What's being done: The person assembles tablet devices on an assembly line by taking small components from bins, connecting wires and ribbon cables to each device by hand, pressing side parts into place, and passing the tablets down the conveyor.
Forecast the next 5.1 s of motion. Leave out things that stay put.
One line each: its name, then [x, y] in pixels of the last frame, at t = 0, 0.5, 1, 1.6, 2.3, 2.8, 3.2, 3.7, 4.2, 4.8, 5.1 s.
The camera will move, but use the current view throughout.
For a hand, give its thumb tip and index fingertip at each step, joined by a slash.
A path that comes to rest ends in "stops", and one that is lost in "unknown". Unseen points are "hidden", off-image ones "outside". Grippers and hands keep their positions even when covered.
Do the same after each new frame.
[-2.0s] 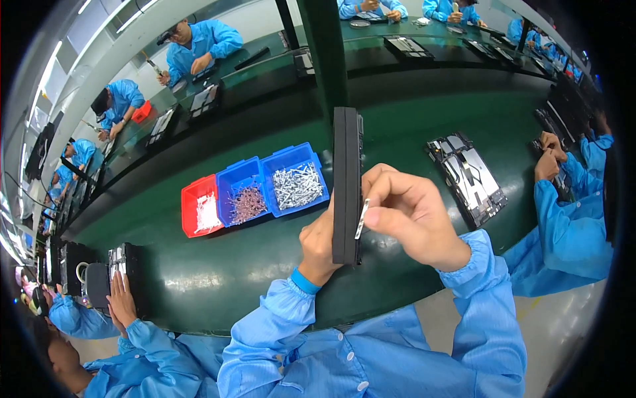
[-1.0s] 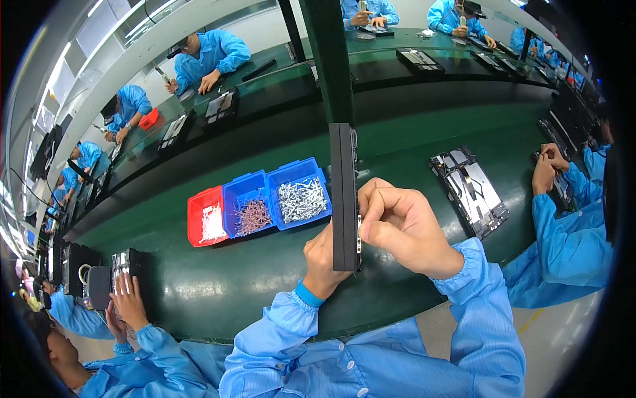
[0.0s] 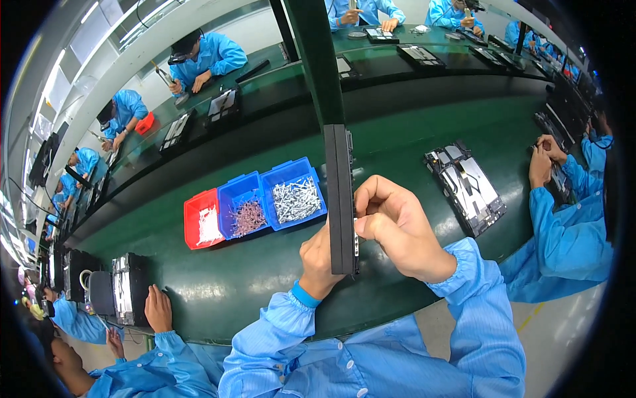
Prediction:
open black tablet assembly: [340, 199] [327, 195] [356, 298] [342, 301] [379, 274] [474, 178] [474, 183] stops
open black tablet assembly: hidden hidden [448, 104] [448, 104] [448, 104] [448, 104] [448, 104] [448, 104] [429, 82] [445, 201] [395, 253]
small silver side-button strip: [356, 239] [328, 233] hidden hidden hidden hidden hidden hidden hidden hidden hidden
left hand: [353, 236]/[344, 215] [345, 238]/[344, 232] [344, 280]/[340, 263] [329, 265]/[338, 252] [356, 344]/[338, 289] [378, 294]/[366, 247] [362, 284]/[354, 251] [357, 282]/[356, 260] [362, 268]/[361, 258] [243, 228]/[240, 223] [251, 221]/[249, 219]
right hand: [358, 224]/[357, 211] [389, 230]/[392, 177] [394, 297]/[378, 289] [352, 325]/[339, 321] [410, 270]/[414, 248] [493, 161]/[484, 151] [490, 166]/[484, 161] [481, 129]/[484, 130] [457, 89]/[462, 96] [523, 211]/[519, 198] [439, 294]/[433, 289]

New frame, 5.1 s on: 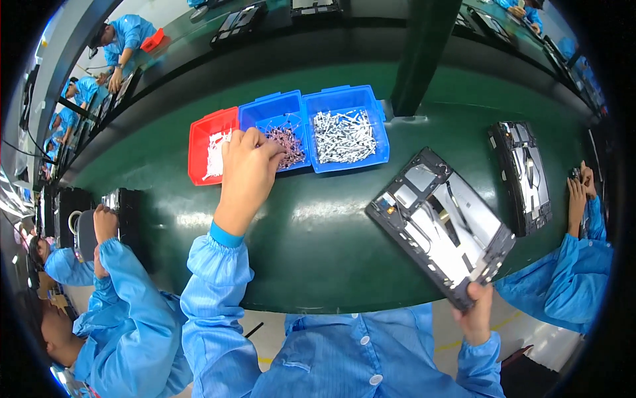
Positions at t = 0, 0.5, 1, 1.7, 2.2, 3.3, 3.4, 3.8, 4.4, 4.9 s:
open black tablet assembly: [441, 225] [414, 237] [414, 237] [399, 260] [406, 261] [402, 258] stops
thin wire with small component: hidden [251, 139] [246, 142] [391, 253] [372, 259] [364, 234] [362, 234] [361, 235] [367, 235] hidden
left hand: [278, 155]/[276, 152] [250, 145]/[245, 143] [240, 147]/[235, 145] [385, 258]/[385, 250] [366, 261]/[367, 252] [356, 236]/[353, 234] [356, 237]/[353, 236] [354, 236]/[351, 238] [355, 238]/[351, 237] [366, 238]/[359, 230]
right hand: [474, 283]/[465, 274] [434, 317]/[424, 313] [463, 180]/[465, 171] [438, 231]/[448, 208] [379, 273]/[377, 258] [376, 245]/[379, 239] [377, 245]/[377, 238] [377, 246]/[375, 239] [384, 244]/[386, 239] [398, 195]/[399, 192]

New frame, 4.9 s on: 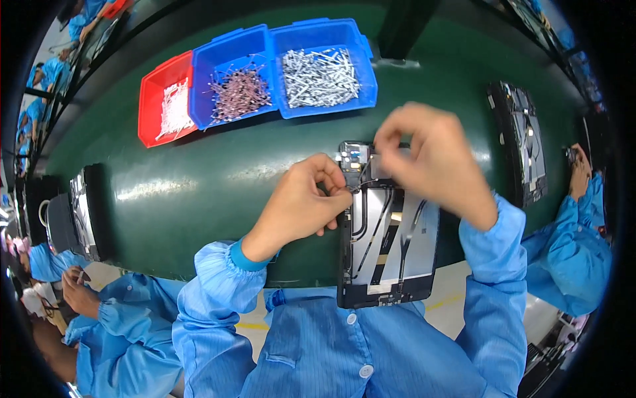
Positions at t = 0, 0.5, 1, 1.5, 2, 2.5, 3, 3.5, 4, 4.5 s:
open black tablet assembly: [388, 225] [390, 227] [390, 227] [390, 227] [390, 227] [390, 227] [402, 229] [385, 81] [402, 91] [402, 90]
small silver side-button strip: hidden hidden [326, 121] [348, 152] [336, 176] [439, 178] [439, 208] [520, 182] [506, 169] [504, 175]
left hand: [347, 197]/[338, 188] [338, 178]/[331, 170] [316, 148]/[314, 144] [334, 163]/[332, 163] [324, 166]/[329, 167] [177, 118]/[175, 119] [400, 227]/[399, 214] [410, 141]/[411, 137] [408, 149]/[410, 125] [410, 152]/[410, 127]
right hand: [387, 148]/[389, 144] [343, 83]/[345, 82] [356, 123]/[358, 119] [354, 161]/[352, 157] [351, 183]/[353, 179] [442, 178]/[445, 176] [444, 206]/[446, 206] [529, 178]/[528, 177] [510, 167]/[513, 166] [507, 177]/[512, 176]

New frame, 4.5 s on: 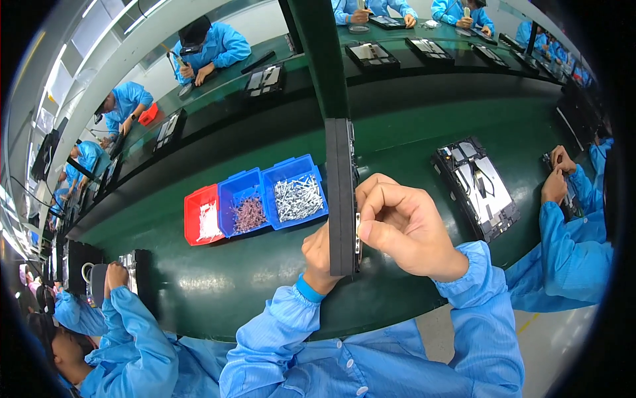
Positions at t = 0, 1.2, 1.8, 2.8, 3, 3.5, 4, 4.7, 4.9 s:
open black tablet assembly: [342, 197] [352, 198] [358, 208] [488, 180] [482, 184] stops
small silver side-button strip: [358, 233] [367, 235] [367, 248] hidden hidden hidden hidden hidden hidden
thin wire with small component: hidden hidden hidden hidden hidden hidden hidden [233, 209] [302, 252]
left hand: [358, 236]/[351, 220] [361, 229]/[342, 201] [361, 247]/[354, 224] [329, 277]/[327, 261] [319, 279]/[320, 264] [249, 239]/[247, 234] [256, 217]/[256, 211] [233, 215]/[233, 211] [284, 251]/[284, 244]
right hand: [361, 233]/[366, 231] [371, 218]/[371, 211] [433, 218]/[434, 185] [518, 182]/[515, 176] [513, 182]/[520, 173] [377, 239]/[379, 238] [370, 232]/[374, 235] [371, 232]/[373, 234] [340, 258]/[341, 242]

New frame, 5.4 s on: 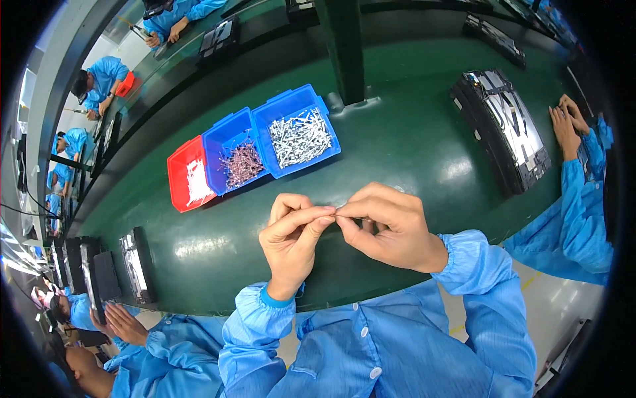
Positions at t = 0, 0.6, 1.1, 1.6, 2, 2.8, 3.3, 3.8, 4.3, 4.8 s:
open black tablet assembly: [494, 40] [494, 40] [494, 40] [484, 34] [473, 33] [468, 144] [382, 233] [373, 249] stops
thin wire with small component: [336, 212] [337, 214] [369, 207] [399, 163] [400, 161] [403, 245] [370, 234] [380, 228] [353, 234] [339, 228]
left hand: [332, 218]/[329, 206] [330, 221]/[333, 207] [350, 210]/[354, 201] [385, 169]/[385, 163] [388, 170]/[388, 164] [382, 241]/[386, 234] [355, 241]/[355, 231] [365, 238]/[363, 230] [334, 243]/[332, 232] [326, 239]/[320, 219]
right hand: [344, 223]/[343, 214] [346, 222]/[344, 217] [388, 216]/[389, 207] [512, 53]/[513, 55] [503, 42]/[502, 44] [555, 169]/[546, 185] [420, 289]/[410, 282] [380, 198]/[377, 175] [357, 247]/[353, 222] [349, 234]/[348, 225]

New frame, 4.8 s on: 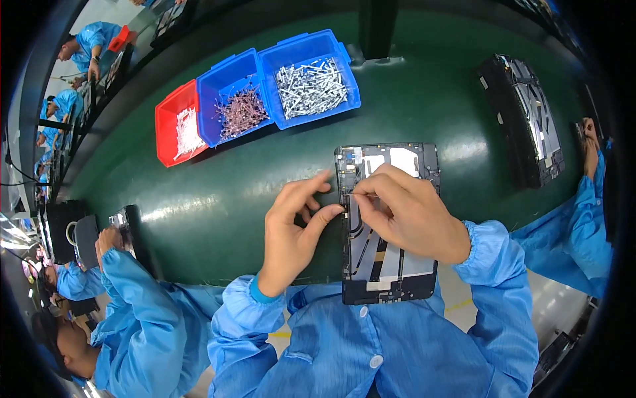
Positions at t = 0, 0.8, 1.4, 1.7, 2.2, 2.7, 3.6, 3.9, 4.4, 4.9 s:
left hand: [334, 206]/[329, 182] [335, 195]/[333, 196] [336, 197]/[331, 198] [332, 198]/[329, 199] [333, 200]/[330, 197] [346, 195]/[340, 190] [317, 159]/[309, 154] [329, 169]/[321, 165] [331, 171]/[329, 168] [318, 166]/[320, 167]
right hand: [363, 203]/[364, 193] [359, 203]/[361, 196] [358, 206]/[360, 200] [358, 207]/[361, 202] [364, 208]/[367, 200] [370, 188]/[376, 185] [335, 98]/[336, 93] [345, 159]/[349, 152] [330, 161]/[329, 156] [340, 175]/[342, 169]

